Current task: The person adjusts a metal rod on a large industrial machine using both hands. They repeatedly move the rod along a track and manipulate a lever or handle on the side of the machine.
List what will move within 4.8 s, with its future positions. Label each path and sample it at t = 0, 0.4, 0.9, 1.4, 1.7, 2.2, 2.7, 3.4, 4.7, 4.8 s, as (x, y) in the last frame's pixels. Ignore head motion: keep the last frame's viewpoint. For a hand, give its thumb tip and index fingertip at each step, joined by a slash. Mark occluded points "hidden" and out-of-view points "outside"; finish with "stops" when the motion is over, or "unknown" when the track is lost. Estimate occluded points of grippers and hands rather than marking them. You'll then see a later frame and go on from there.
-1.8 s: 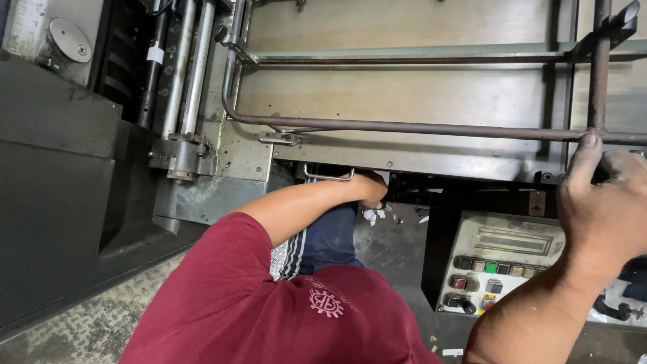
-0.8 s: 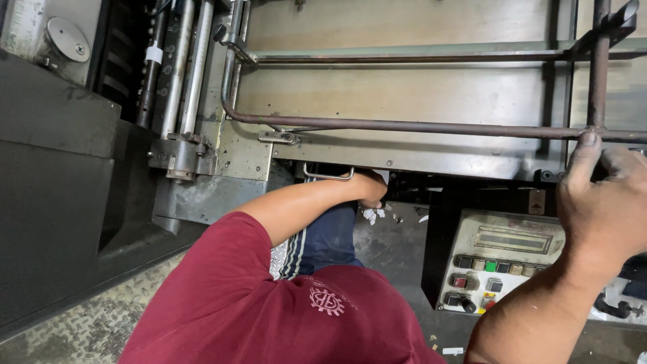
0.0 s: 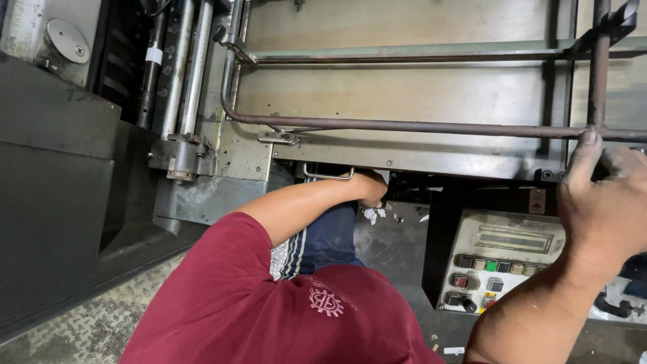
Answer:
right hand: (592, 164)/(597, 165) (593, 163)/(595, 167) (595, 164)/(598, 166) (595, 165)/(599, 165) (595, 165)/(598, 167) (596, 164)/(601, 165) (596, 164)/(600, 166) (594, 162)/(597, 165) (578, 144)/(588, 158) (579, 142)/(588, 152)

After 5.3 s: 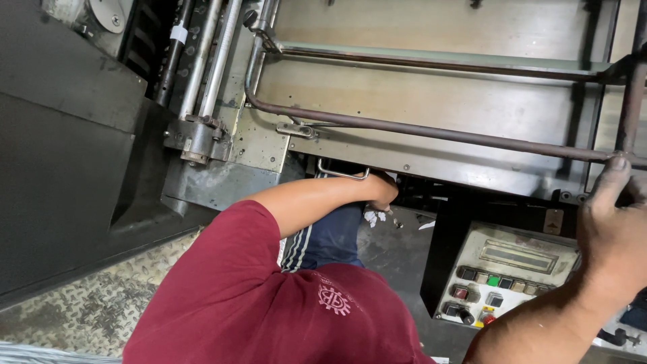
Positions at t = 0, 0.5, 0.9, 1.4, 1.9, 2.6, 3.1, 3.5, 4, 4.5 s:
left hand: (387, 211)/(379, 197) (387, 212)/(378, 198) (387, 210)/(380, 195) (389, 212)/(380, 198) (392, 215)/(390, 196) (398, 209)/(392, 196) (395, 204)/(388, 197) (400, 207)/(398, 192) (413, 212)/(417, 184) (406, 187)/(409, 167)
right hand: (615, 165)/(622, 181) (618, 171)/(621, 183) (616, 182)/(615, 186) (619, 189)/(623, 190) (642, 168)/(646, 186) outside/(637, 208) outside (628, 208)/(640, 217) outside/(642, 202) outside

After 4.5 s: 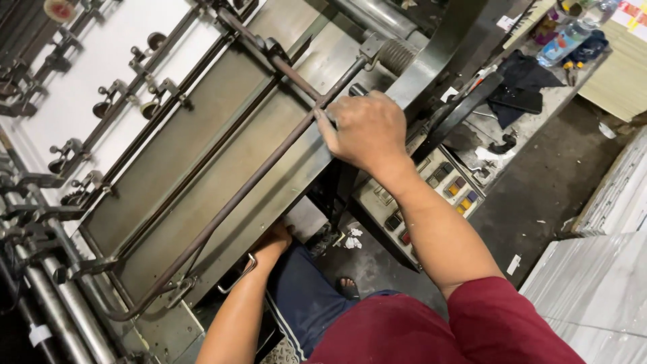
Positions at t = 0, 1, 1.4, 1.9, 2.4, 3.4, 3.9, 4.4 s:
left hand: (291, 225)/(278, 212) (298, 225)/(281, 206) (285, 225)/(274, 215) (286, 228)/(272, 221) (284, 223)/(274, 220) (273, 225)/(269, 222) (274, 222)/(272, 218) (278, 222)/(272, 219)
right hand: (316, 113)/(336, 119) (313, 114)/(333, 122) (315, 115)/(329, 118) (312, 118)/(328, 121) (322, 121)/(334, 120) (333, 124)/(337, 122) (329, 123)/(331, 120) (328, 124)/(331, 121)

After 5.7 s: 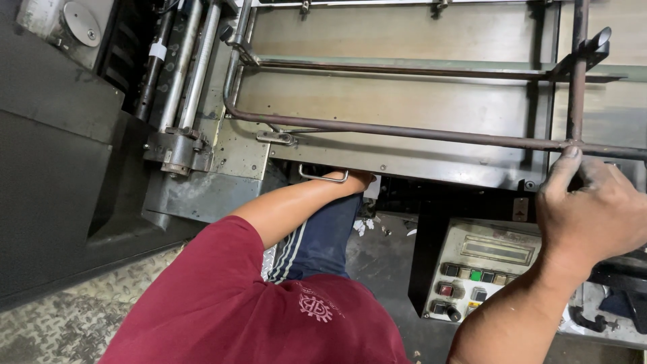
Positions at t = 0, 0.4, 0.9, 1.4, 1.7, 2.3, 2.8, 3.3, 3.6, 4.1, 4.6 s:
left hand: (377, 177)/(373, 171) (378, 176)/(373, 170) (377, 179)/(373, 169) (384, 189)/(380, 171) (380, 192)/(383, 170) (386, 194)/(380, 173) (384, 192)/(383, 166) (382, 195)/(373, 174) (384, 198)/(379, 172) (388, 198)/(381, 172) (374, 194)/(381, 175)
right hand: (582, 175)/(577, 172) (581, 173)/(579, 171) (588, 163)/(583, 170) (597, 162)/(596, 178) (599, 170)/(599, 187) (611, 188)/(604, 195) (614, 191)/(610, 202) (608, 192)/(608, 202) (607, 196)/(605, 205) (604, 192)/(603, 202) (601, 182)/(595, 198)

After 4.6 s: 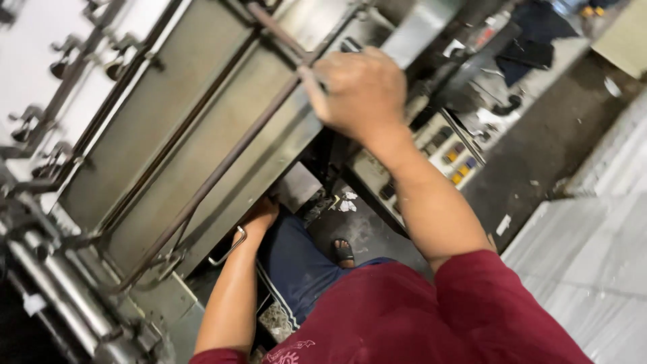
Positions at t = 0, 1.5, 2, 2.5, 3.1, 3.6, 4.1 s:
left hand: (273, 197)/(262, 178) (271, 193)/(254, 180) (268, 197)/(257, 190) (266, 192)/(265, 188) (266, 191)/(264, 188) (265, 192)/(264, 188) (271, 187)/(267, 183)
right hand: (301, 68)/(318, 77) (285, 66)/(306, 72) (305, 75)/(313, 73) (321, 80)/(326, 76) (309, 82)/(315, 75) (319, 76)/(320, 72) (317, 71)/(320, 71)

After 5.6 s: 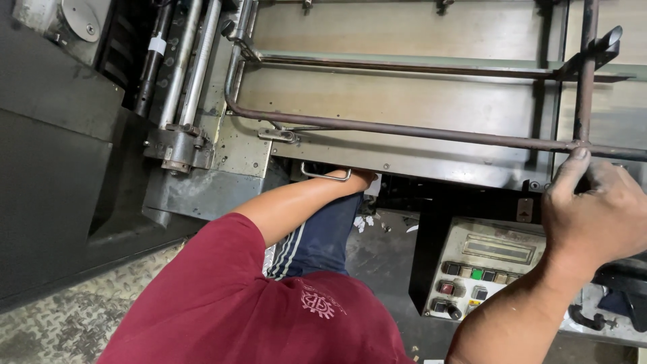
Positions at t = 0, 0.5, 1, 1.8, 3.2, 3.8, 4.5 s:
left hand: (327, 174)/(321, 165) (326, 176)/(318, 165) (353, 182)/(347, 167) (370, 187)/(373, 170) (361, 200)/(368, 188) (355, 209)/(372, 190) (350, 227)/(368, 199)
right hand: (586, 176)/(582, 177) (592, 173)/(586, 175) (562, 150)/(563, 170) (572, 168)/(570, 190) (380, 128)/(362, 71) (404, 100)/(397, 87) (405, 114)/(392, 97)

